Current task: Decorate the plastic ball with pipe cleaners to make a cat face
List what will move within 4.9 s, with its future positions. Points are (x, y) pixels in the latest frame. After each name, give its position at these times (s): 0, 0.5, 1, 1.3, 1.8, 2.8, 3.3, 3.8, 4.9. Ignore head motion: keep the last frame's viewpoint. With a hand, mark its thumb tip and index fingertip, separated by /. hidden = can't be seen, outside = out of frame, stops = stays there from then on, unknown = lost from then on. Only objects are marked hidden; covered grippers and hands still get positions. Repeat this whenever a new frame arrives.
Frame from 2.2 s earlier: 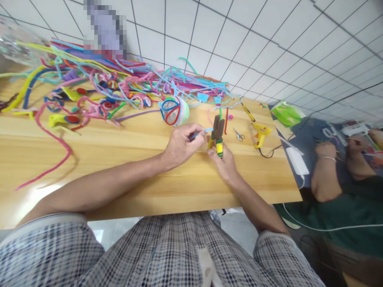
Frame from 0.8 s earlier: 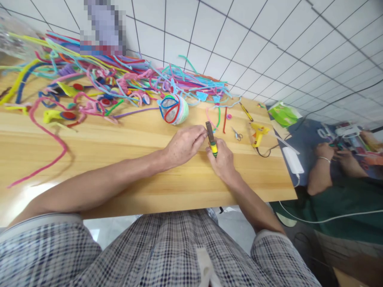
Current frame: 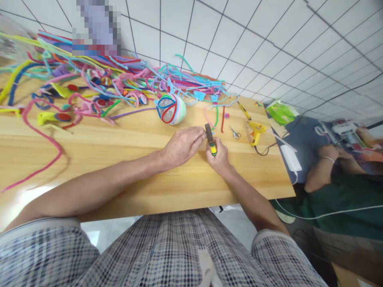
yellow and green pliers: (211, 142) (211, 139) (212, 139) (211, 139) (209, 138) (220, 145) (237, 154) stops
short light blue pipe cleaner: hidden hidden hidden hidden hidden (203, 131) (202, 140) (204, 142) (206, 141)
right hand: (205, 149)/(206, 143) (206, 147)/(203, 139) (206, 146)/(206, 142) (205, 146)/(207, 144) (204, 145)/(203, 137) (219, 153)/(222, 143) (203, 138)/(202, 140) (203, 135)/(203, 141) (208, 133)/(210, 142)

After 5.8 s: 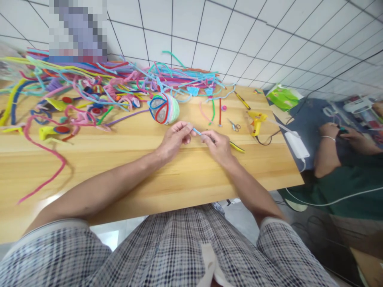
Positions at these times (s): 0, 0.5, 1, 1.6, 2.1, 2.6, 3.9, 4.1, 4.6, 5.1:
short light blue pipe cleaner: (197, 132) (199, 126) (198, 100) (204, 105) (229, 130) (229, 130) hidden hidden hidden hidden
plastic ball with cat ears: (165, 108) (165, 108) (173, 111) (181, 114) (189, 121) (190, 122) (191, 118) stops
yellow hot glue gun: (256, 120) (256, 120) (256, 120) (256, 120) (256, 120) (256, 119) (214, 119) (219, 116) (218, 117) (212, 119)
left hand: (198, 123)/(190, 131) (190, 116)/(183, 125) unknown
right hand: (199, 135)/(197, 138) (203, 129)/(204, 134) (201, 104)/(199, 114) (198, 108)/(204, 117) (240, 134)/(244, 136) (245, 125)/(257, 128) (209, 128)/(212, 131) (212, 126)/(213, 127) (214, 127)/(211, 127) (208, 129)/(213, 135)

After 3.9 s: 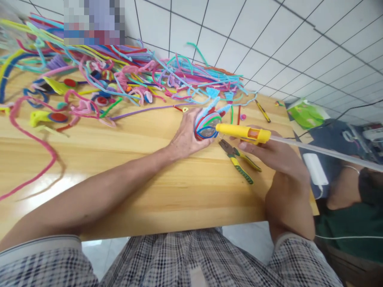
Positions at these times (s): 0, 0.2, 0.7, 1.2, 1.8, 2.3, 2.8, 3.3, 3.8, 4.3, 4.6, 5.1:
left hand: (213, 143)/(202, 108) (203, 131)/(203, 108) (200, 128)/(203, 109) (203, 129)/(203, 109) stops

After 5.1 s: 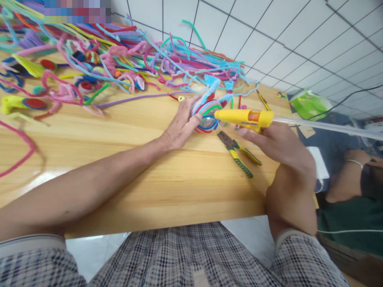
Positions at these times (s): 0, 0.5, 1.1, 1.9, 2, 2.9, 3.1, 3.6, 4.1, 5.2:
plastic ball with cat ears: (207, 114) (207, 115) (207, 114) (205, 114) (204, 114) (199, 112) stops
yellow hot glue gun: (245, 118) (244, 119) (250, 118) (266, 124) (269, 124) (295, 125) (296, 125) (285, 126) (289, 126) (292, 127)
left hand: (201, 117)/(202, 98) (201, 117)/(203, 97) (201, 116)/(202, 97) (203, 123)/(200, 97) (208, 133)/(198, 97) (197, 122)/(189, 96) (197, 122)/(189, 96) (199, 123)/(190, 96) (198, 123)/(191, 97) (195, 122)/(190, 99)
right hand: (234, 131)/(235, 133) (234, 131)/(232, 131) (237, 128)/(238, 132) (240, 130)/(234, 132) (241, 130)/(234, 133) (244, 134)/(237, 135) (243, 133)/(234, 132) (238, 134)/(229, 126) stops

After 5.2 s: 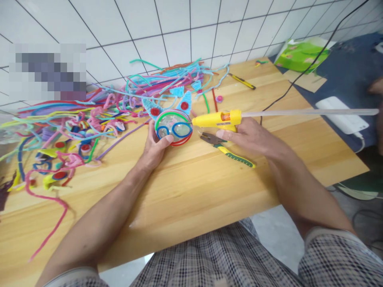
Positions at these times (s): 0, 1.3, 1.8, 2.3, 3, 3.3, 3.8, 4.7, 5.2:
short light blue pipe cleaner: hidden (230, 121) (230, 121) (230, 118) (177, 127) (182, 125) (181, 126) (185, 122) (183, 122)
plastic ball with cat ears: (174, 127) (179, 131) (177, 126) (182, 126) (184, 127) (182, 128) stops
yellow hot glue gun: (220, 120) (270, 84) (264, 96) stops
left hand: (170, 138)/(162, 119) (185, 142)/(167, 122) (189, 137)/(169, 117) (194, 138)/(173, 116) (196, 140)/(179, 113) (194, 141)/(177, 114) (195, 142)/(178, 113) (172, 130)/(176, 116) (169, 129)/(172, 116)
right hand: (207, 133)/(204, 128) (257, 92)/(258, 95) (259, 107)/(268, 100) (236, 120)/(234, 123) (175, 127)/(180, 128) (183, 120)/(186, 121) (179, 122)/(185, 124) (190, 119)/(191, 120) (194, 123)/(193, 124)

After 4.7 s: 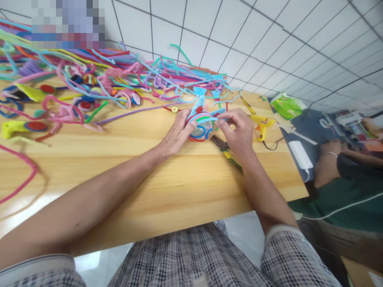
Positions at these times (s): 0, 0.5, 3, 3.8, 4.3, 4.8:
short light blue pipe cleaner: (206, 120) (202, 119) (194, 127) (193, 125) (191, 124) (195, 126)
plastic ball with cat ears: (200, 125) (199, 124) (190, 128) stops
left hand: (197, 123)/(197, 111) (194, 121)/(193, 110) (193, 121)/(187, 112) (196, 119)/(188, 112) unknown
right hand: (215, 118)/(213, 120) (213, 124)/(211, 124) (196, 127)/(205, 125) stops

